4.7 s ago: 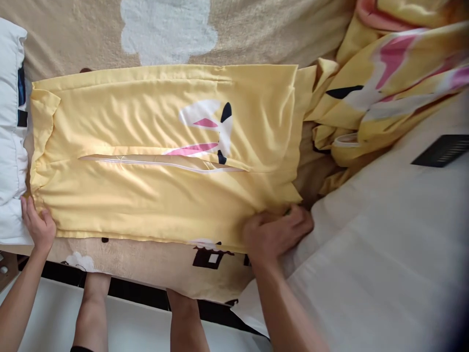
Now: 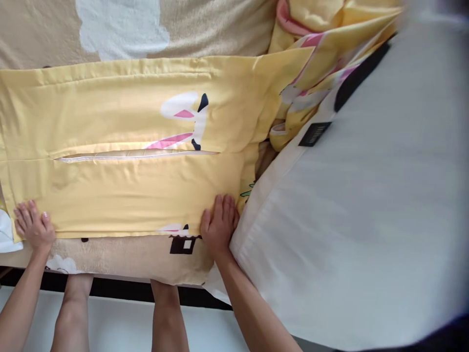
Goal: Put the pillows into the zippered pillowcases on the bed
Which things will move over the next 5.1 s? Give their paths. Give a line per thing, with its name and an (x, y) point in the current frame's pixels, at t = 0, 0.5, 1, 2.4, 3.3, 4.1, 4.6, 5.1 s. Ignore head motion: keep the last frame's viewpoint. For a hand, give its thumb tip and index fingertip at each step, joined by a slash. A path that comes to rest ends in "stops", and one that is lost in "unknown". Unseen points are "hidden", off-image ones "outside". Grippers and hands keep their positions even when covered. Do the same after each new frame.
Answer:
yellow zippered pillowcase with rabbit print: (133, 152) (129, 155) (133, 155) (123, 160) (123, 160) (123, 160) (123, 160) (61, 133)
white pillow: (352, 205) (352, 205) (352, 205) (175, 292) (212, 322) (248, 245) (291, 152) (234, 131)
left hand: (46, 214)/(28, 202) (126, 166)/(129, 164) (130, 189)/(129, 192) (64, 238)/(85, 240) (115, 263)/(115, 245) unknown
right hand: (203, 209)/(214, 193) (134, 170)/(129, 166) (128, 138)/(123, 119) (206, 228)/(199, 205) (125, 282)/(102, 255) unknown

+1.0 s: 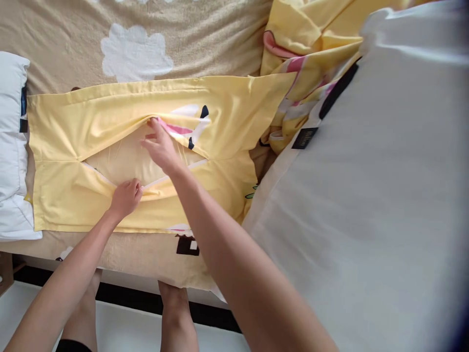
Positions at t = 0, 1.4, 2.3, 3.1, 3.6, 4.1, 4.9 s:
yellow zippered pillowcase with rabbit print: (143, 156) (134, 160) (134, 160) (134, 160) (134, 160) (82, 138) (79, 148)
white pillow: (366, 196) (177, 272) (210, 300) (233, 220) (255, 144) (223, 132) (197, 132)
left hand: (139, 188)/(138, 190) (82, 223)/(98, 230) (124, 247)/(125, 235) unknown
right hand: (139, 141)/(136, 126) (202, 208)/(198, 194) (134, 261)/(115, 236) unknown

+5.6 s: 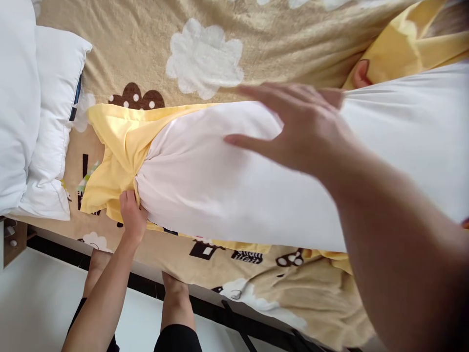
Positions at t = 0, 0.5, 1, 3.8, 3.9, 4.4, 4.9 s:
yellow zippered pillowcase with rabbit print: (121, 156) (116, 163) (120, 152) (401, 310) stops
white pillow: (286, 181) (360, 191) outside (336, 261) (404, 310) outside hidden
left hand: (138, 203)/(139, 203) (142, 137)/(147, 137) (180, 122)/(193, 116) (237, 296)/(231, 254) (307, 232)/(284, 163) (233, 243)/(248, 224) outside/(230, 345)
right hand: (203, 147)/(196, 114) (199, 176)/(203, 143) (186, 147)/(176, 151) (335, 264)/(320, 250) (321, 284)/(310, 282) outside outside

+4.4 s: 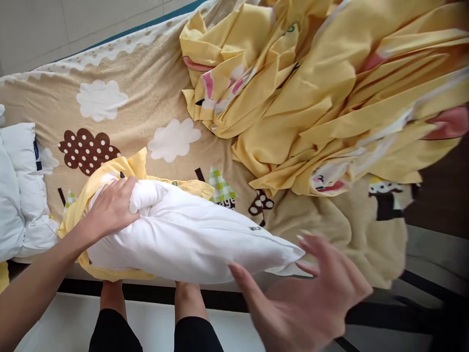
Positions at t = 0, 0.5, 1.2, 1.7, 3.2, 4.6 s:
yellow zippered pillowcase with rabbit print: (110, 176) (110, 176) (110, 176) (133, 199) (12, 299) (39, 284)
white pillow: (187, 233) (124, 278) (100, 280) (86, 295) outside outside
left hand: (131, 206)/(136, 192) (79, 271)/(88, 247) (71, 321)/(84, 283) outside/(56, 324) (44, 346)/(41, 327) (26, 328)/(44, 307)
right hand: (222, 252)/(288, 228) (147, 310)/(142, 302) (75, 304)/(74, 312) (137, 222)/(138, 205) (21, 332)/(23, 334) (81, 312)/(74, 309)

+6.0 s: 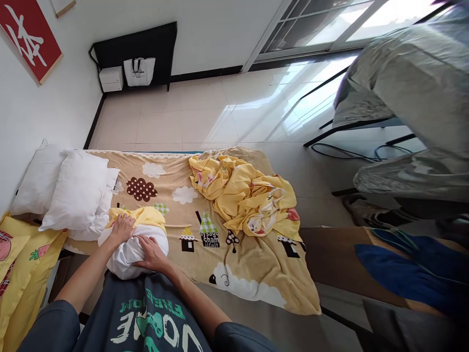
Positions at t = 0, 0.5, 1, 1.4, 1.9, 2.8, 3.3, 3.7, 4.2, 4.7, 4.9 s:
yellow zippered pillowcase with rabbit print: (139, 217) (142, 215) (140, 217) (139, 216) (140, 210) (135, 206) (136, 205) (131, 215) (126, 210) (121, 214) (119, 217)
white pillow: (136, 252) (131, 251) (130, 249) (130, 246) (121, 242) (124, 241) (133, 255) (123, 257) (121, 247) (133, 239) (132, 238)
left hand: (134, 229)/(134, 225) (135, 223)/(135, 220) (136, 239)/(138, 233) (132, 229)/(135, 228) (130, 232)/(130, 230) (124, 229)/(125, 230) (132, 232)/(129, 231) (122, 239)/(114, 240) (107, 234)/(116, 231) (115, 239)/(118, 232) (113, 240)/(112, 234)
right hand: (135, 261)/(132, 237) (138, 243)/(138, 243) (139, 230)/(141, 230) (144, 249)/(146, 237) (137, 222)/(138, 221) unknown

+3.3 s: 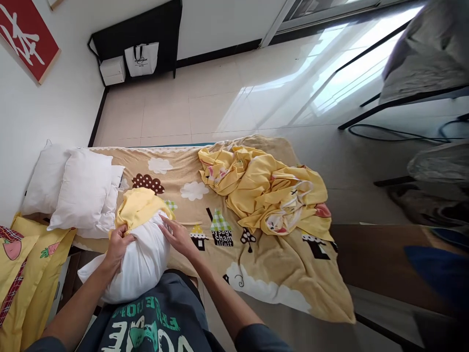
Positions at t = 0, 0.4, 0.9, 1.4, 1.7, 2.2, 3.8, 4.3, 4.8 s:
yellow zippered pillowcase with rabbit print: (138, 207) (133, 217) (128, 212) (124, 216) (122, 219) (115, 213) hidden (128, 229) (171, 233)
white pillow: (136, 259) (125, 261) (123, 250) (136, 242) (135, 241) (129, 229) hidden (113, 219) (168, 219)
left hand: (133, 236)/(131, 235) (124, 242)/(116, 244) (109, 237)/(118, 234) (118, 242)/(121, 235) (117, 242)/(115, 236) (109, 242)/(109, 250) unknown

